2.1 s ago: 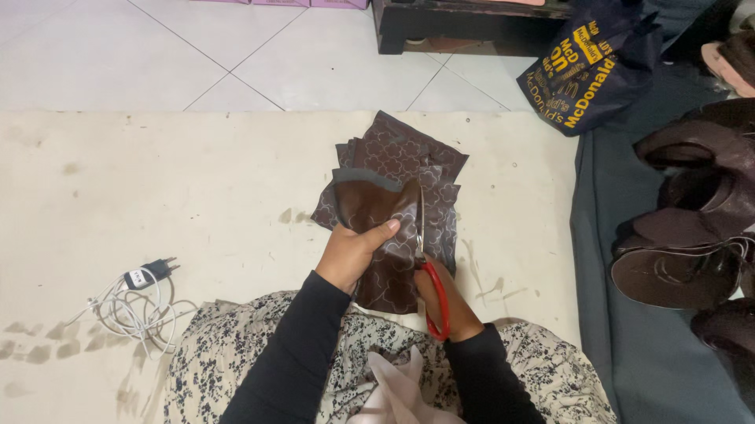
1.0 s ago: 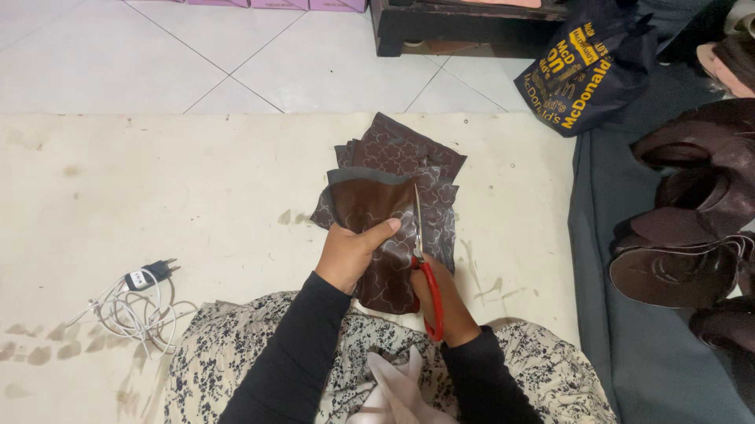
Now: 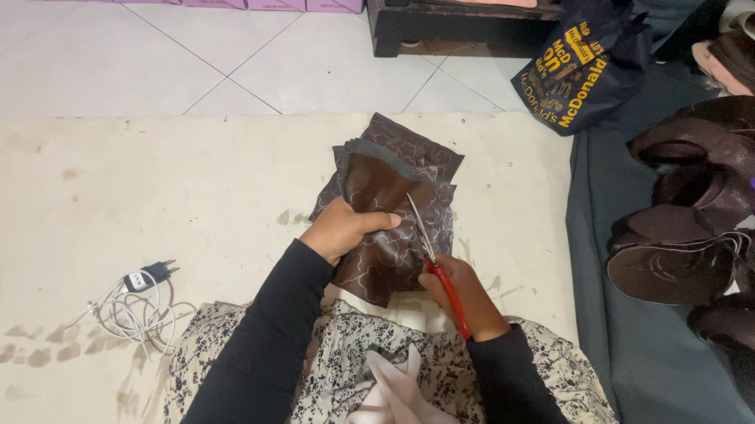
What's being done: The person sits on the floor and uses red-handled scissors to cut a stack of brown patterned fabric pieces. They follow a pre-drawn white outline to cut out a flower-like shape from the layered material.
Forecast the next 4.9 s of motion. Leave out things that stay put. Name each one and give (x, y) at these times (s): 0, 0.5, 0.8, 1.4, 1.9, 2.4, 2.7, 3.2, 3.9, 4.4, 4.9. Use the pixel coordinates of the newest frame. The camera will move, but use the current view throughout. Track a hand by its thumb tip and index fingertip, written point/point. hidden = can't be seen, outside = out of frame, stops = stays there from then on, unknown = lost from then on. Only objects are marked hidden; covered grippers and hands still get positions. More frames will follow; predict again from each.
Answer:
red-handled scissors: (433, 263) (423, 257) (417, 247) (429, 260) (430, 253) (430, 251) (427, 252) (427, 257) stops
layered brown fabric with white flower outlines: (380, 224) (382, 211) (368, 192) (389, 184) (383, 186) (377, 180) (375, 178) (374, 176) (378, 177) (377, 180) (376, 184)
left hand: (394, 221)/(396, 209) (376, 202)/(360, 222) (397, 238)/(445, 277) (394, 204)/(407, 205) (406, 238)/(412, 215) (406, 227)/(411, 210) (393, 216)/(401, 214) (394, 212)/(399, 216) (393, 213)/(394, 212) (391, 215)/(392, 221) (387, 219)/(382, 235)
right hand: (422, 279)/(424, 280) (410, 265)/(419, 273) (410, 258)/(420, 257) (414, 267)/(413, 278) (415, 257)/(410, 272) (415, 258)/(414, 267) (413, 261)/(413, 271) (411, 267)/(413, 275) (410, 271)/(411, 272) (413, 273)/(417, 273) (415, 276)/(418, 276)

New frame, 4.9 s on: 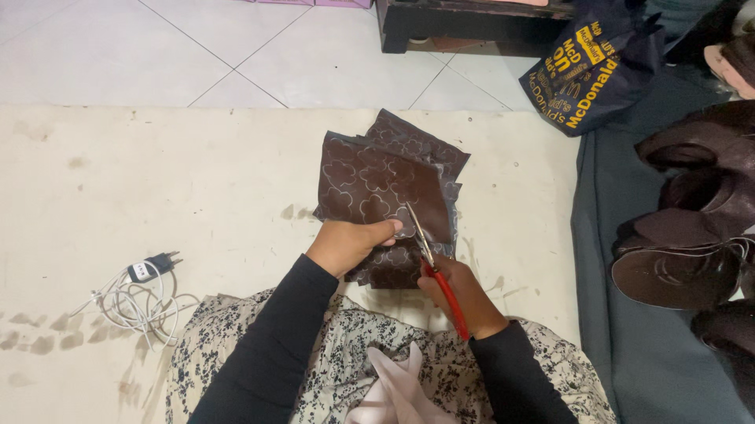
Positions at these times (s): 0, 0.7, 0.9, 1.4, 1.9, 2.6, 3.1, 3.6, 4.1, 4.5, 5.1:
red-handled scissors: (432, 267) (431, 269) (430, 269) (430, 273) (429, 272) (432, 271) (434, 261) (434, 254) stops
left hand: (395, 226)/(390, 240) (402, 229)/(401, 232) (403, 232)/(399, 238) (406, 243)/(400, 240) (407, 241)/(403, 232) (410, 231)/(407, 218) (413, 224)/(410, 218) (409, 223)/(415, 228) (418, 232)/(420, 229) (414, 221)/(429, 251) (417, 222)/(428, 247)
right hand: (422, 282)/(425, 282) (416, 283)/(416, 280) (417, 286)/(419, 283) (414, 290)/(411, 279) (418, 288)/(418, 284) (419, 289)/(410, 274) (421, 282)/(412, 273) (418, 272)/(411, 263) (422, 266)/(411, 258) (420, 264)/(411, 259) (416, 257)/(411, 258)

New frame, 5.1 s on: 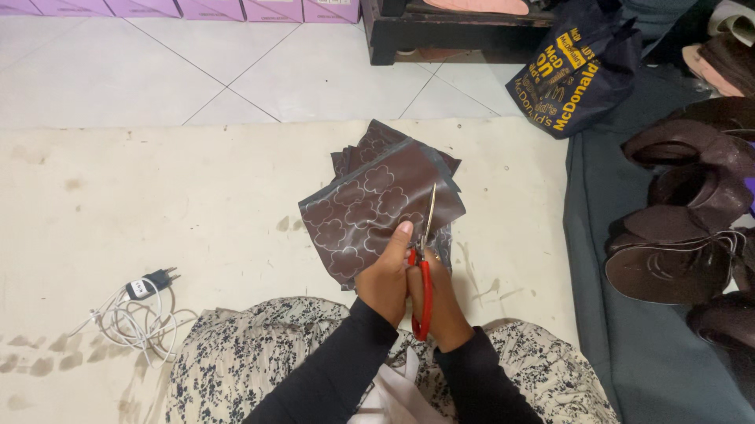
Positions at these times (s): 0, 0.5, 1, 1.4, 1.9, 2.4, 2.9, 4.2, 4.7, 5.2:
red-handled scissors: (422, 259) (419, 262) (417, 264) (418, 265) (418, 270) (420, 274) (417, 283) (411, 286) stops
left hand: (404, 232)/(417, 255) (393, 232)/(397, 228) (389, 229)/(390, 223) (387, 230)/(387, 221) (385, 230)/(382, 218) (385, 233)/(384, 228) (380, 241)/(380, 239) (382, 247)/(379, 234) (385, 254)/(387, 235) (385, 253)/(383, 234)
right hand: (406, 265)/(402, 267) (408, 269)/(405, 276) (404, 274)/(407, 284) (405, 280)/(408, 283) (407, 283)/(411, 287) (408, 288)/(410, 291) (409, 298)/(413, 302) (402, 298)/(405, 326) (399, 308)/(397, 310) (398, 302)/(401, 313)

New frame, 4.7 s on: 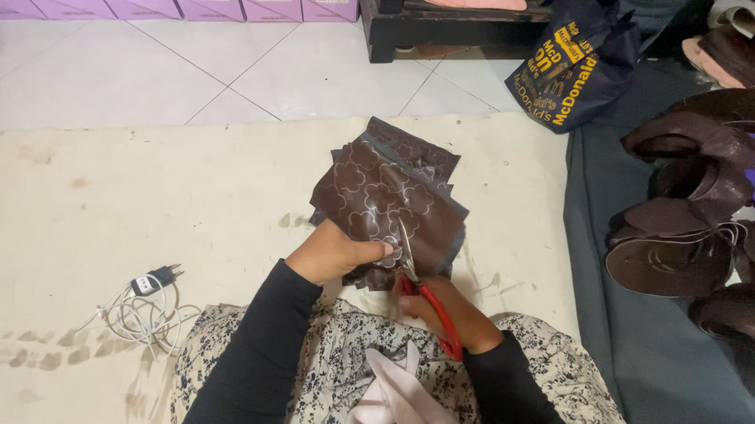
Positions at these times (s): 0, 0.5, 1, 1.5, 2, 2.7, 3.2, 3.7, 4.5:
red-handled scissors: (416, 283) (415, 280) (414, 280) (401, 222) (386, 212) (401, 230) (411, 238) (411, 246) (414, 247)
layered brown fabric with white flower outlines: (388, 208) (386, 201) (384, 205) (386, 154) (378, 149) (390, 171) (403, 166) (406, 182) (408, 181)
left hand: (387, 247)/(389, 227) (388, 246)/(386, 227) (386, 244)/(387, 226) (390, 191)/(388, 182) (374, 180)/(368, 157) (381, 198)/(387, 170) (390, 204)/(392, 164) (386, 214)/(393, 164) (390, 206)/(392, 175)
right hand: (403, 302)/(400, 304) (401, 296)/(404, 307) (400, 296)/(407, 306) (393, 234)/(387, 242) (391, 199)/(363, 234) (392, 243)/(382, 249) (400, 250)/(393, 254) (401, 258)/(400, 262) (404, 263)/(403, 259)

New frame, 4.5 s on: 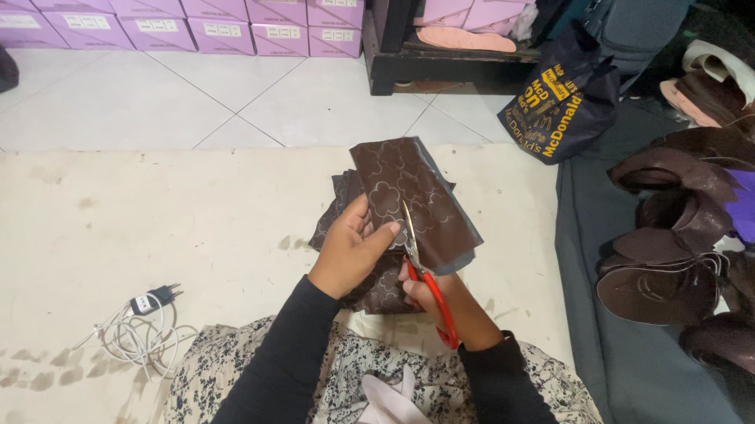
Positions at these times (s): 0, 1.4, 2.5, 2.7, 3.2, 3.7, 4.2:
layered brown fabric with white flower outlines: (413, 203) (409, 200) (394, 191) (394, 192) (403, 196) (408, 202) (408, 205)
right hand: (408, 284)/(406, 280) (412, 290)/(409, 299) (407, 280)/(410, 295) (408, 281)/(408, 292) (411, 286)/(409, 296) stops

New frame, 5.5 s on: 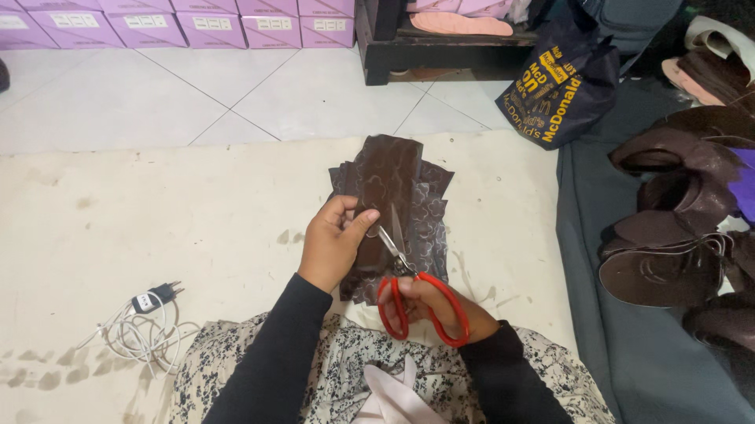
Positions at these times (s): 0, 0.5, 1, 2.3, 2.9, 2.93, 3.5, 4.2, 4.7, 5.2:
red-handled scissors: (408, 271) (399, 261) (404, 262) (406, 273) (409, 274) (409, 276) (408, 280) (396, 259) (399, 268) (399, 258)
layered brown fabric with white flower outlines: (386, 188) (393, 196) (384, 179) (405, 207) (409, 210) (409, 212) (411, 219) (389, 203) (419, 216) (426, 205)
left hand: (374, 214)/(370, 211) (377, 222)/(365, 216) (381, 229)/(385, 227) (383, 242)/(390, 238) (384, 242)/(391, 236) (384, 242)/(390, 238) (381, 245)/(383, 248) (378, 220)/(372, 215) (381, 238)/(384, 238) (378, 227)/(381, 230)
right hand: (404, 276)/(390, 315) (392, 274)/(383, 281) (395, 275)/(392, 269) (394, 288)/(395, 292) (397, 287)/(406, 297) (397, 288)/(406, 298) (399, 294)/(409, 303) (394, 262)/(365, 285) (393, 272)/(380, 289) (390, 267)/(389, 277)

